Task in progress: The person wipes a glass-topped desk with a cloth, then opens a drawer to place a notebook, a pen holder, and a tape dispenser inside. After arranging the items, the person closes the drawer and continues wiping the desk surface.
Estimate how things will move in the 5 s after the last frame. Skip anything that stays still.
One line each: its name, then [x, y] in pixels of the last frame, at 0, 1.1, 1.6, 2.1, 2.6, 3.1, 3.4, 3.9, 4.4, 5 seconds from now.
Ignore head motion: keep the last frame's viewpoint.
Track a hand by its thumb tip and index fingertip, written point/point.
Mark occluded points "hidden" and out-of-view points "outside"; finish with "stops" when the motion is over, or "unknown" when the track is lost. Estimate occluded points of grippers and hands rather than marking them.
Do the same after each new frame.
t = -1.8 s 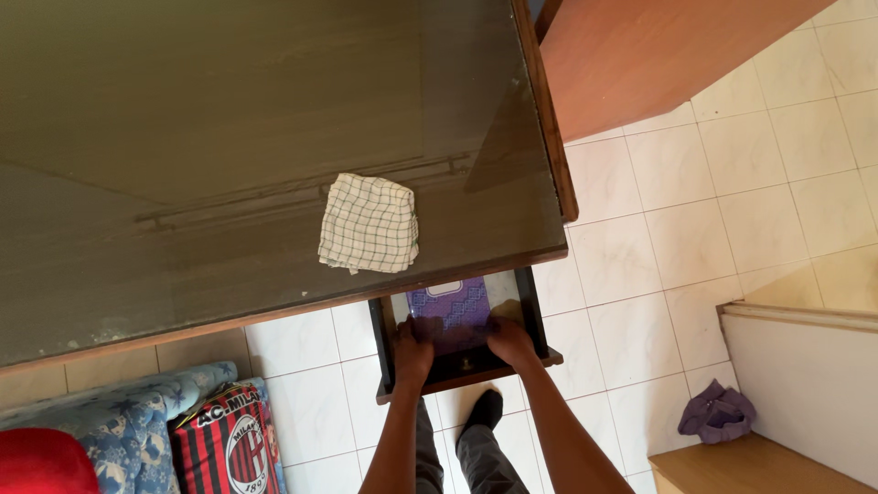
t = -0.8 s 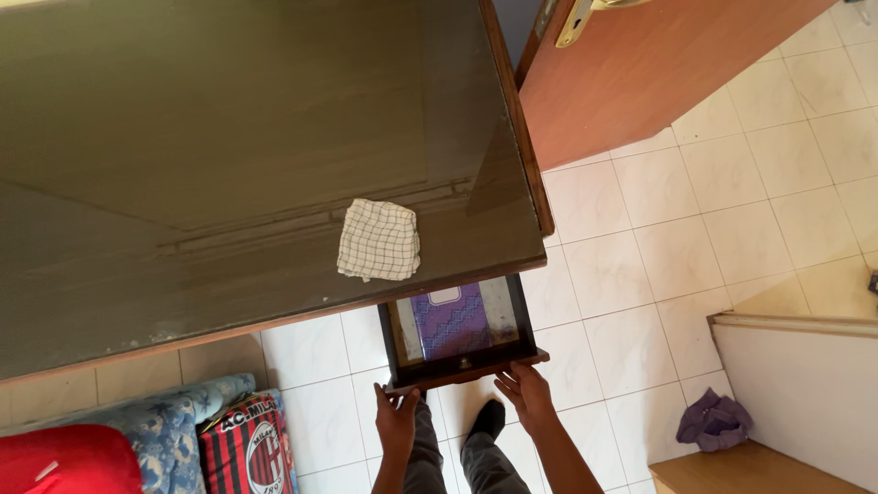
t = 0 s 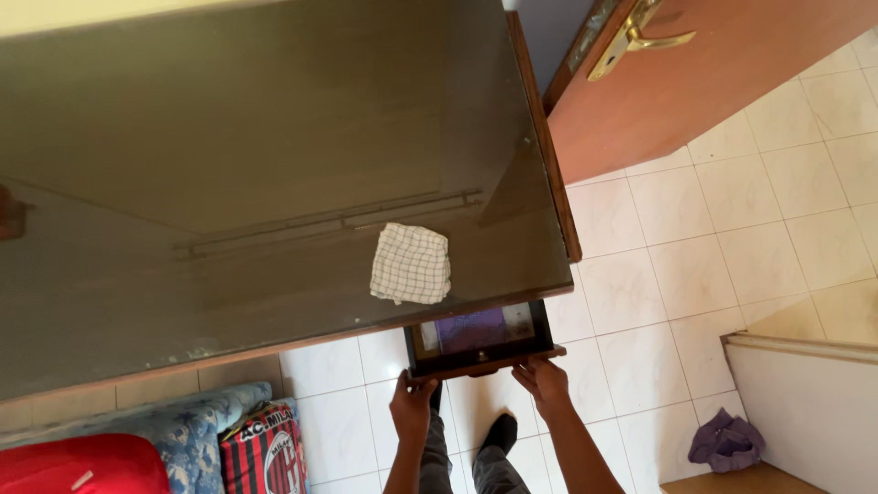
dark wooden drawer: [479, 343] [448, 333] stops
black pen holder with pens: hidden outside outside outside outside outside outside [69, 243] [205, 287] [227, 291]
red tape dispenser: hidden outside outside outside outside outside [13, 222] [244, 258] [308, 281] [319, 283]
left hand: [434, 381]/[408, 370] [358, 402]/[381, 383] [157, 363]/[189, 340] [63, 273]/[74, 268] [37, 224]/outside [39, 219]/outside [31, 226]/outside [184, 270]/[155, 240] [272, 317]/[239, 273] [253, 315]/[213, 285]
right hand: [532, 358]/[527, 356] [371, 425]/[374, 394] [317, 365]/[319, 343] [157, 260]/[168, 252] [95, 236]/[84, 192] [117, 252]/[90, 195] [144, 259]/[149, 198] [295, 291]/[329, 237] [332, 311]/[359, 253] [329, 305]/[344, 246]

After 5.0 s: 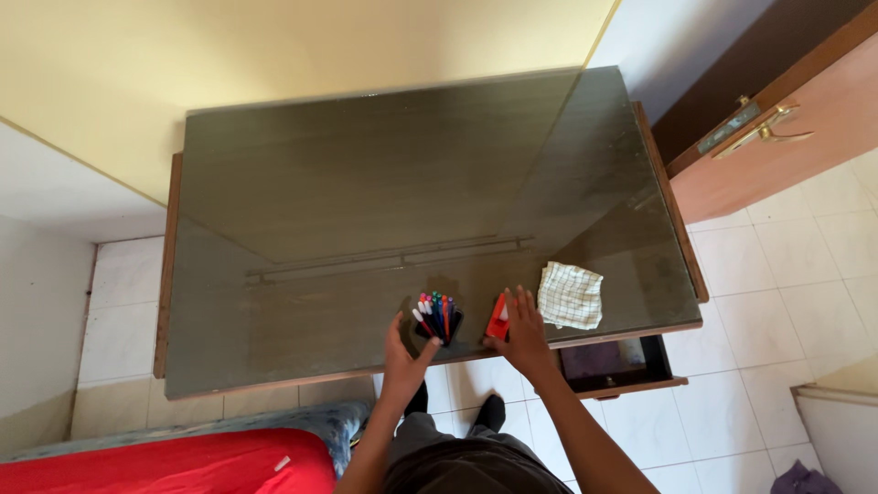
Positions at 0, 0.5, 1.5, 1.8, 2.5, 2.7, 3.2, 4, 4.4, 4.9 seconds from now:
dark wooden drawer: [615, 370] [615, 370] [615, 370] [615, 370] [615, 370] [615, 370] [615, 370] [603, 380] [607, 388] [603, 382]
black pen holder with pens: [438, 320] [416, 326] [386, 329] [388, 328] [395, 360] [445, 400] [639, 484] [689, 422] [698, 415] [712, 425]
red tape dispenser: [499, 318] [465, 326] stops
left hand: [436, 341]/[400, 312] [414, 331]/[410, 300] [381, 320]/[388, 297] [356, 325]/[367, 294] [386, 376]/[398, 331] [431, 418]/[449, 374] [559, 436]/[575, 413] [572, 421]/[570, 381] [573, 415]/[575, 395] [563, 406]/[564, 398]
right hand: [487, 337]/[507, 287] [428, 327]/[433, 304] [409, 343]/[421, 320] [412, 350]/[429, 324] [381, 382]/[427, 339] [428, 419]/[471, 381] outside/[660, 486] [661, 438]/[706, 422] [676, 431]/[709, 407] [696, 447]/[731, 423]

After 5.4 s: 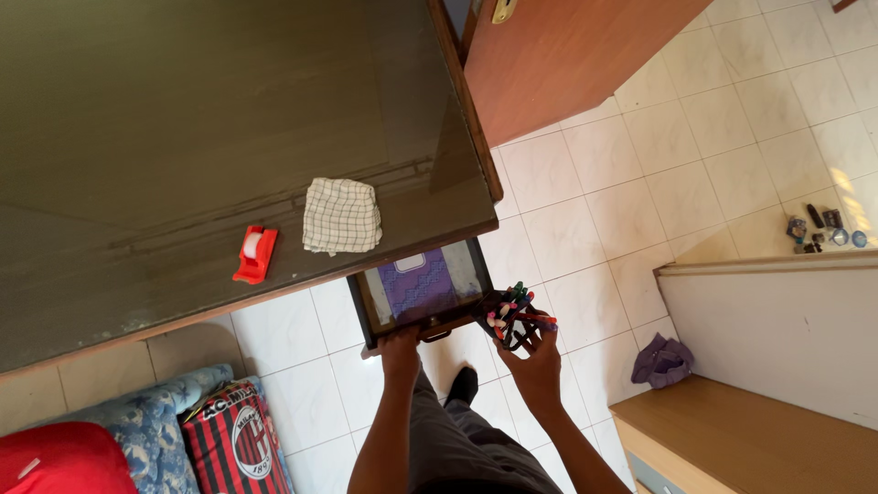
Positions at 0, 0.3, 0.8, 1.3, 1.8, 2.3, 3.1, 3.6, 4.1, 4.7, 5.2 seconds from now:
dark wooden drawer: [423, 296] [424, 303] [425, 302] [430, 315] stops
purple patterned notebook: [417, 283] [417, 283] [417, 283] [417, 283] [417, 283] [425, 302] [425, 301] [411, 307] [405, 313] stops
left hand: [413, 342]/[417, 330] [418, 353]/[423, 341] [419, 356]/[425, 340] [418, 359]/[425, 340] [413, 349]/[419, 327] [403, 320]/[384, 306] [397, 318]/[385, 312] [391, 322]/[368, 327] [436, 272]/[413, 256] [439, 262]/[422, 259] [438, 264]/[425, 264]

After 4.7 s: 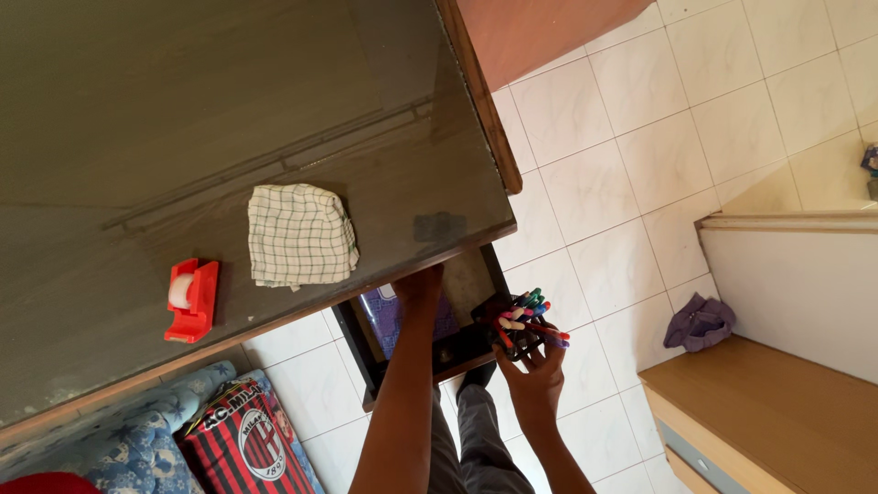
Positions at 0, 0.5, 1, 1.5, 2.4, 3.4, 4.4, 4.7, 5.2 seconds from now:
black pen holder with pens: [516, 325] [510, 327] [487, 301] [482, 275] [456, 267] stops
red tape dispenser: [191, 299] [191, 299] [191, 299] [191, 299] [191, 299] [155, 271] [228, 433] [239, 401] [272, 410]
left hand: [435, 252]/[416, 249] [434, 255]/[420, 254] [451, 297]/[446, 284] [456, 276]/[459, 267] [427, 281]/[440, 284] [221, 269]/[173, 242] [267, 381]/[304, 323] [250, 352]/[284, 316] [278, 373]/[304, 332]
right hand: [497, 351]/[535, 326] [490, 354]/[528, 325] [467, 325]/[503, 308] [473, 296]/[497, 272] [508, 308]/[503, 301] [356, 359]/[369, 338] [301, 415]/[312, 362] [310, 428]/[323, 394] [315, 437]/[357, 390]

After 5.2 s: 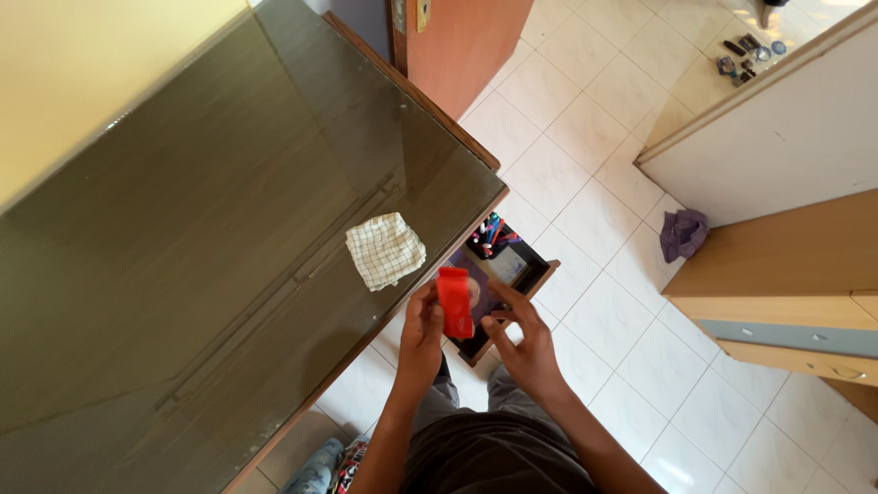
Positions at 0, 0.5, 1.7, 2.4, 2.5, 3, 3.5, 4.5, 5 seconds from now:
red tape dispenser: [457, 302] [477, 299] [498, 316] [519, 261] [517, 257] [516, 267] [500, 240] stops
left hand: [438, 306]/[439, 280] [468, 315]/[459, 286] [483, 318]/[478, 308] [492, 349]/[479, 342] [498, 356]/[483, 347] [503, 356]/[486, 346] [477, 356]/[457, 358] [447, 347]/[458, 343] [462, 344]/[467, 340]
right hand: [482, 322]/[492, 284] [481, 326]/[498, 278] [505, 346]/[503, 331] [512, 273]/[523, 283] [512, 273]/[525, 275] [519, 280]/[525, 271] [540, 261]/[539, 262] [543, 236]/[530, 256] [529, 244]/[525, 253]

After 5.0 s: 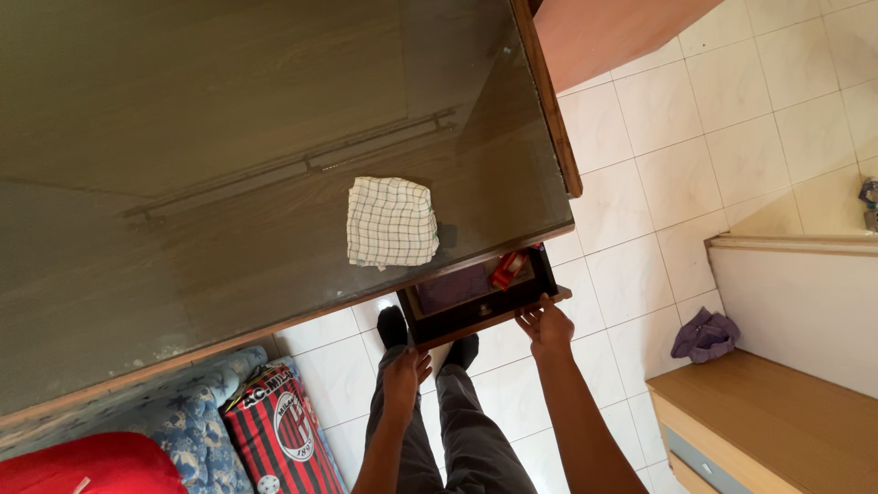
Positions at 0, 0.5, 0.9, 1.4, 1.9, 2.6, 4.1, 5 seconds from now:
dark wooden drawer: [479, 299] [482, 301] [478, 294] [486, 290] [484, 262] [484, 271] [484, 254] [484, 254]
black pen holder with pens: [521, 262] [521, 262] [521, 262] [521, 262] [521, 262] [521, 262] [514, 243] [514, 243]
left hand: [413, 353]/[421, 350] [417, 351]/[424, 356] [406, 352]/[408, 359] [441, 336]/[444, 327] [449, 304]/[445, 298] [462, 303]/[451, 305] [499, 239]/[499, 191] [500, 235]/[504, 185]
right hand: [543, 296]/[534, 300] [542, 307]/[541, 304] [548, 321]/[559, 313] [543, 334]/[551, 314] [502, 279]/[503, 278] [505, 284]/[505, 283] [531, 251]/[549, 221] [520, 250]/[548, 215]

